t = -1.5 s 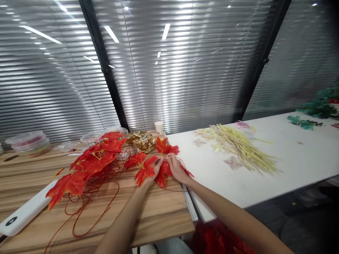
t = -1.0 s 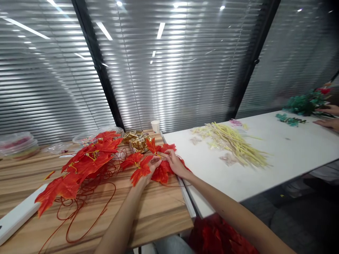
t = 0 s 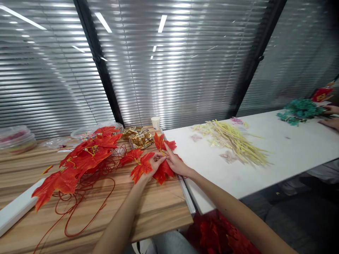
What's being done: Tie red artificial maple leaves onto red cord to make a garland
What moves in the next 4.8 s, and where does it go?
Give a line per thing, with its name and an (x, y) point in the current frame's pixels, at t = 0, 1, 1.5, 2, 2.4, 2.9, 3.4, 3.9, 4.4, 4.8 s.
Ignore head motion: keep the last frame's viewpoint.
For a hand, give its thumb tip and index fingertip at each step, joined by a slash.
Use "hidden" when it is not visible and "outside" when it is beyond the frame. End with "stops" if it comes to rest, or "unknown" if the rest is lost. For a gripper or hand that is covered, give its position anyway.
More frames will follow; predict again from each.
right hand: (165, 160)/(166, 143) (168, 154)/(166, 155) (170, 157)/(165, 156) (170, 156)/(164, 156) (170, 156)/(164, 156) (170, 158)/(164, 156) (171, 157)/(165, 157) (174, 161)/(165, 159) stops

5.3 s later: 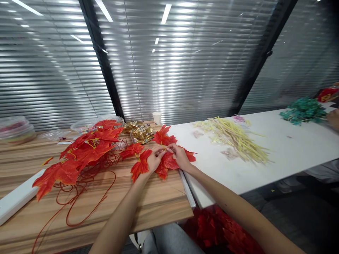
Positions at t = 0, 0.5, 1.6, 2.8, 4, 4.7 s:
right hand: (174, 155)/(167, 150) (173, 152)/(167, 150) (169, 151)/(167, 151) (169, 153)/(166, 151) (171, 155)/(166, 150) (172, 157)/(166, 150)

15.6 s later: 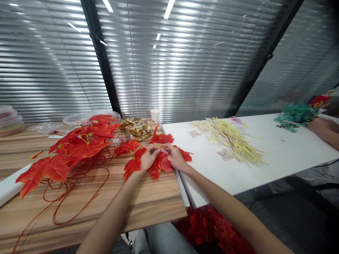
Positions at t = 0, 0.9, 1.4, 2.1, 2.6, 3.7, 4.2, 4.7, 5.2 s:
red artificial maple leaf sprig: (159, 157) (159, 156) (159, 155) (157, 152) (155, 150) (152, 149) (152, 149) (152, 153) (155, 153)
left hand: (160, 150)/(162, 151) (159, 151)/(164, 152) (159, 151)/(162, 151) (156, 146)/(156, 145) (152, 142)/(150, 142) (152, 144)/(149, 143) (154, 146)/(152, 144) (155, 147)/(155, 144) (157, 146)/(155, 144)
right hand: (168, 157)/(159, 148) (167, 154)/(162, 148) (163, 154)/(160, 148) (162, 156)/(157, 146) (161, 152)/(157, 146) (161, 153)/(157, 145) (160, 154)/(154, 150) (160, 152)/(154, 150) (159, 151)/(156, 150)

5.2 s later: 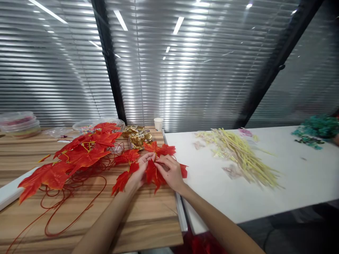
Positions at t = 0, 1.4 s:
red artificial maple leaf sprig: (153, 165) (157, 159)
left hand: (155, 158)/(155, 155) (159, 164)/(157, 154)

